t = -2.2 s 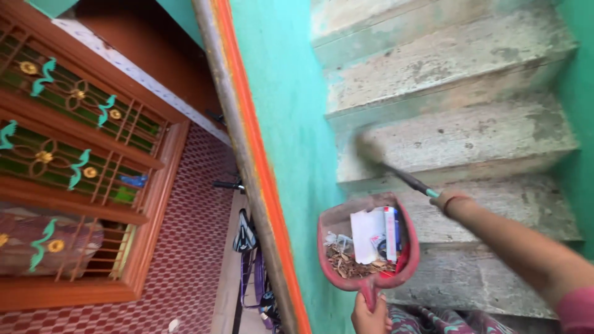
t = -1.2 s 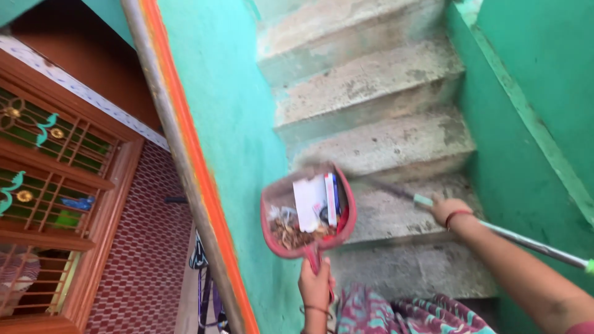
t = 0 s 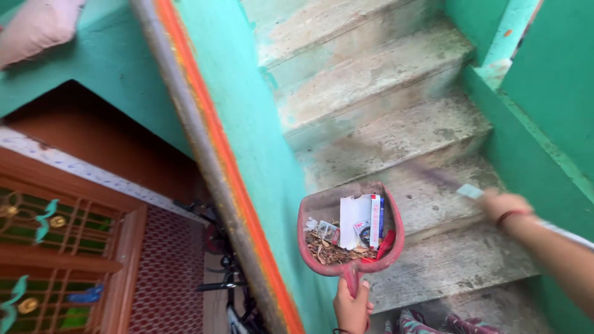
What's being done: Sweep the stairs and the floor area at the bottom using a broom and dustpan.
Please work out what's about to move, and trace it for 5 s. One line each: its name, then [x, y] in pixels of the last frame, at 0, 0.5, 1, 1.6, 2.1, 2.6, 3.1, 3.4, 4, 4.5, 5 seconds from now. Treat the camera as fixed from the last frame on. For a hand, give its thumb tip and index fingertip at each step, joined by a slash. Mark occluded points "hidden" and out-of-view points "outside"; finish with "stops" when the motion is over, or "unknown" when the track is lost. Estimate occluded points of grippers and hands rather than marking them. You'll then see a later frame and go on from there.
red plastic dustpan with debris: [350, 232] [350, 251] [351, 249] [362, 231] [368, 211] [372, 199] [337, 174] [321, 151] [325, 163] [338, 105] [348, 109]
grass broom with long metal handle: [445, 179] [394, 199] [381, 165] [430, 177] [457, 176] [442, 187] [423, 80] [385, 101] [361, 123] [422, 98] [442, 83]
left hand: [365, 283]/[356, 272] [373, 302]/[360, 288] [386, 293]/[370, 283] [396, 276]/[384, 271] [404, 253]/[398, 255] [402, 241]/[394, 240] [365, 211]/[351, 204] [344, 192]/[331, 183] [337, 187]/[322, 179] [360, 141]/[350, 135] [372, 146]/[361, 138]
right hand: [486, 195]/[489, 202] [422, 208]/[431, 208] [417, 165]/[402, 166] [459, 191]/[454, 192] [492, 192]/[484, 191] [477, 189]/[474, 187] [437, 113]/[447, 113] [405, 120]/[412, 120] [379, 117]/[388, 116] [447, 111]/[449, 114] [468, 91]/[466, 94]

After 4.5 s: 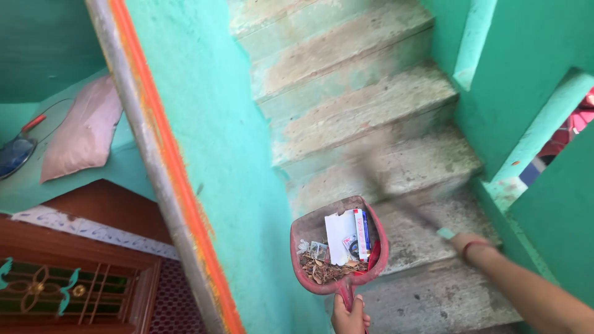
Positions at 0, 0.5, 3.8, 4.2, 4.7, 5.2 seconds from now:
red plastic dustpan with debris: [339, 249] [350, 245] [291, 216] [306, 161] [323, 125] [323, 104]
grass broom with long metal handle: [424, 219] [445, 204] [349, 125] [400, 123] [417, 95] [407, 48]
left hand: [358, 297]/[350, 284] [372, 293]/[361, 279] [321, 248]/[306, 237] [333, 201]/[326, 199] [345, 165]/[339, 164] [342, 140]/[337, 141]
right hand: [448, 242]/[452, 239] [471, 221]/[469, 219] [368, 133]/[374, 137] [430, 141]/[421, 143] [444, 118]/[442, 121] [430, 79]/[424, 73]

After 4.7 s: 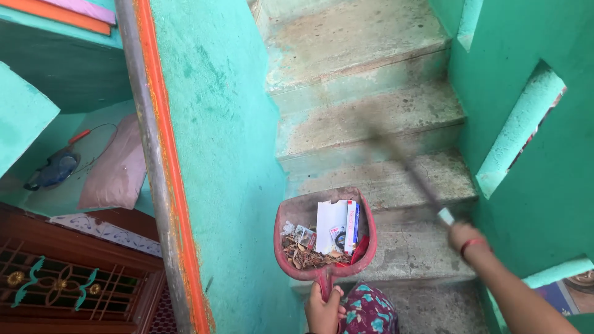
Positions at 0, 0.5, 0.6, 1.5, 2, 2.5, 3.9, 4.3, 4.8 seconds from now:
red plastic dustpan with debris: [325, 237] [331, 206] [326, 208] [292, 193] [284, 196] [280, 175] [302, 131] [281, 107] [262, 99]
grass broom with long metal handle: [430, 197] [428, 150] [454, 151] [337, 163] [322, 143] [344, 175] [431, 67] [343, 118] [423, 44]
left hand: [337, 288]/[332, 282] [341, 253]/[337, 249] [335, 247]/[329, 242] [293, 233]/[289, 218] [287, 237]/[282, 220] [283, 218]/[281, 207] [313, 166]/[309, 162] [285, 139]/[282, 136] [263, 130]/[263, 128]
right hand: [452, 230]/[450, 230] [444, 189]/[440, 179] [447, 179]/[443, 169] [350, 171]/[363, 174] [337, 147]/[350, 144] [362, 182]/[360, 183] [430, 96]/[435, 99] [353, 117]/[366, 120] [413, 82]/[418, 83]

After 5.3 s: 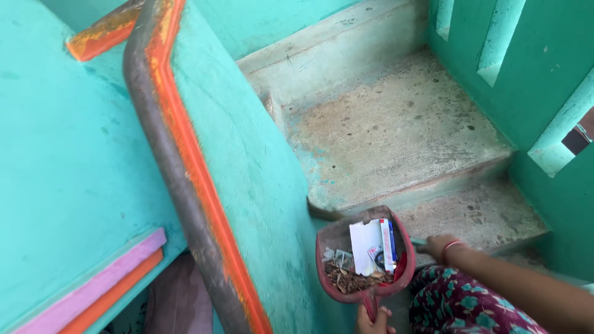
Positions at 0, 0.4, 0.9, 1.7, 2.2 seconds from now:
red plastic dustpan with debris: [366, 257] [353, 224] [365, 174] [365, 171] [349, 154]
grass broom with long metal handle: [417, 242] [493, 150] [424, 187] [420, 186] [431, 124]
left hand: [382, 309]/[373, 293] [372, 267]/[361, 255] [384, 219]/[375, 211] [389, 213]/[376, 206] [377, 194]/[364, 188]
right hand: [425, 251]/[426, 245] [493, 184]/[484, 178] [451, 198]/[430, 194] [437, 188]/[420, 182] [458, 151]/[460, 142]

